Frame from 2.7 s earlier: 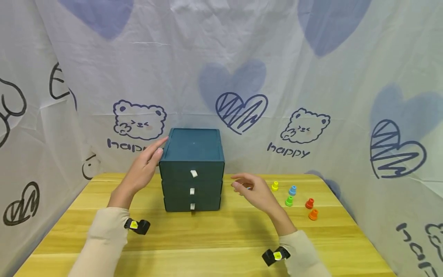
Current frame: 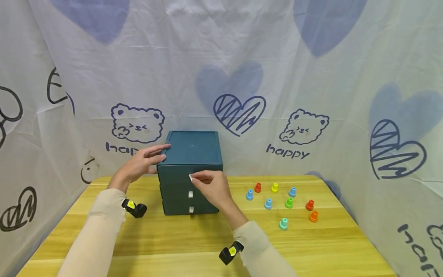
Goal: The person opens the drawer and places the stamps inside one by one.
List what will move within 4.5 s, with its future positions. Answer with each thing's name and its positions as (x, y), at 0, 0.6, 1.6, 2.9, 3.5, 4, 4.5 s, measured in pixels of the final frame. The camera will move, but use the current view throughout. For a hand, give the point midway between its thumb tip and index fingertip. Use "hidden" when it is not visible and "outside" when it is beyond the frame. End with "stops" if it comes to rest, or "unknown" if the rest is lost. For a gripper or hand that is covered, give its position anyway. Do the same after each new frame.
teal drawer with white pull tab: (190, 174) (189, 181) (188, 190) (187, 200) stops
right hand: (191, 176) (190, 185) (190, 198) (187, 211) (187, 213) (200, 215) (235, 206)

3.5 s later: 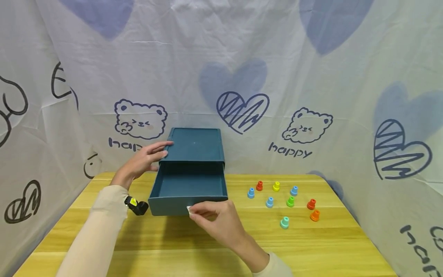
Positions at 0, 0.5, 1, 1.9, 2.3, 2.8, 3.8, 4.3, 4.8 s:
mint green stamp: (284, 223) (284, 223) (284, 223) (284, 223) (284, 223) (284, 223) (282, 215) (271, 205) (266, 195)
right hand: (189, 210) (201, 212) (236, 204) (273, 201) (279, 208) (279, 217) (276, 209) (267, 201) (263, 191)

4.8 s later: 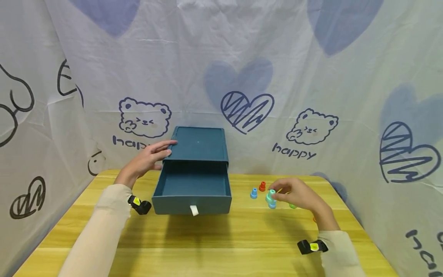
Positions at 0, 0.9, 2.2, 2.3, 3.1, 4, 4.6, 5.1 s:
mint green stamp: (271, 196) (253, 176) (221, 172) (220, 172) (209, 177) (207, 189) stops
right hand: (266, 192) (250, 173) (221, 169) (219, 170) (209, 174) (211, 171) (223, 167) (237, 167)

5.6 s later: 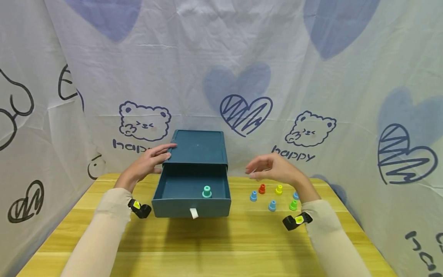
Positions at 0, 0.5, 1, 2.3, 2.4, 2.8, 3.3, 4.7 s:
right hand: (246, 172) (256, 179) (262, 184) (268, 193) (268, 194) (269, 196) (267, 197) (267, 201)

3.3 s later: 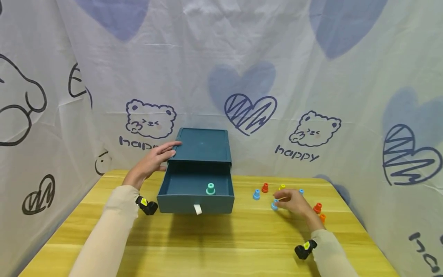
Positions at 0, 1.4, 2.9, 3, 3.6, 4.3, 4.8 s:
light blue stamp: (275, 205) (275, 206) (266, 186) (263, 183) (251, 174) (242, 170) (234, 169)
right hand: (270, 196) (270, 200) (261, 180) (258, 178) (247, 171) (238, 167) (231, 165)

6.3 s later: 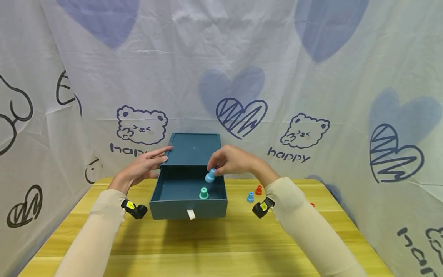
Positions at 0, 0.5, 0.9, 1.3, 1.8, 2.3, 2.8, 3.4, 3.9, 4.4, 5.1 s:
light blue stamp: (210, 176) (212, 189) stops
right hand: (211, 171) (212, 169) (222, 163) (235, 165) (252, 171) (261, 179) (272, 185) (279, 192) (282, 196) (283, 199) (283, 201)

